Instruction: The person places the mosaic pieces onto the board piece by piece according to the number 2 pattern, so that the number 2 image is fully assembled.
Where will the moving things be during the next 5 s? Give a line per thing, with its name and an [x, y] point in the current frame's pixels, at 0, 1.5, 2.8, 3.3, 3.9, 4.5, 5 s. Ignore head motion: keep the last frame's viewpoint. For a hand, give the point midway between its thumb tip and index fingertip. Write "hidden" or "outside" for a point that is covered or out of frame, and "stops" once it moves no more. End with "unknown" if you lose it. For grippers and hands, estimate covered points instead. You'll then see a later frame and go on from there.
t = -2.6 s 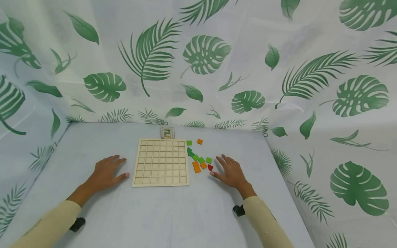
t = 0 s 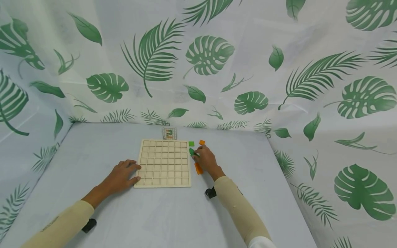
dark green cut-corner tile: [194, 154] [193, 156] [194, 159] [194, 159] [193, 162] [191, 162] [188, 164]
right hand: [200, 155] [198, 157] [195, 161] [195, 161] [195, 164] stops

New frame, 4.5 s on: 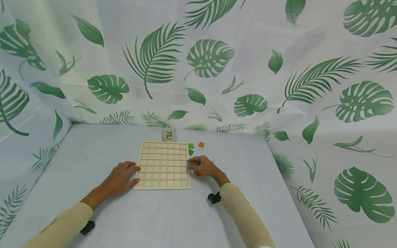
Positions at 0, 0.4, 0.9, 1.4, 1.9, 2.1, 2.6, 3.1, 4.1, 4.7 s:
dark green cut-corner tile: [190, 164] [188, 166] [186, 166] [184, 165] [183, 157] [181, 155] [177, 151] [173, 150] stops
right hand: [194, 165] [193, 167] [191, 167] [190, 165] [189, 158] [187, 155] [183, 151] [180, 150] stops

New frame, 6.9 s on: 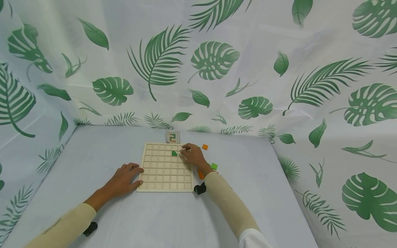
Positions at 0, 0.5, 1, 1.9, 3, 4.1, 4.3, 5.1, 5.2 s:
light green square tile: [194, 148] [194, 148] [194, 148] [194, 148] [195, 149] [196, 150] [195, 152] [187, 154] [186, 153]
right hand: [188, 149] [199, 148] [202, 148] [201, 147] [202, 149] [200, 149] [199, 151] [193, 154] [192, 154]

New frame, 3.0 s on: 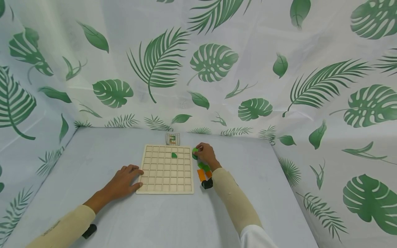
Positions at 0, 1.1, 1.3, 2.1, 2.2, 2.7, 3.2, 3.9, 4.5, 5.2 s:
light green square tile: [195, 150] [196, 152] [195, 153] [187, 156] [186, 155] [181, 155] [175, 155] [170, 154] stops
right hand: [202, 151] [200, 151] [199, 152] [192, 156] [192, 156] [189, 156] [182, 155] [177, 154] stops

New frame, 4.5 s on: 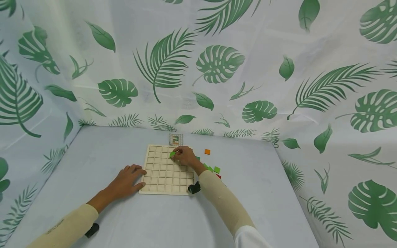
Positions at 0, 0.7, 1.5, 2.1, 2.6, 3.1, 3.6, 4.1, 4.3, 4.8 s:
right hand: [179, 154] [178, 155] [178, 155] [178, 155] [184, 152] [198, 150] [211, 150] [215, 152] stops

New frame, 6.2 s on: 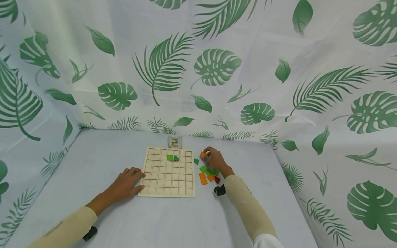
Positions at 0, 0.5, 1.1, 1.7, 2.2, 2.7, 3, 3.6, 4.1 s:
orange square tile: [203, 154] [198, 155] [189, 154] [181, 155] [176, 157] [173, 157] [172, 157] [168, 158] [167, 157]
right hand: [209, 155] [205, 155] [196, 154] [188, 155] [182, 156] [180, 157] [179, 157] [175, 157] [174, 157]

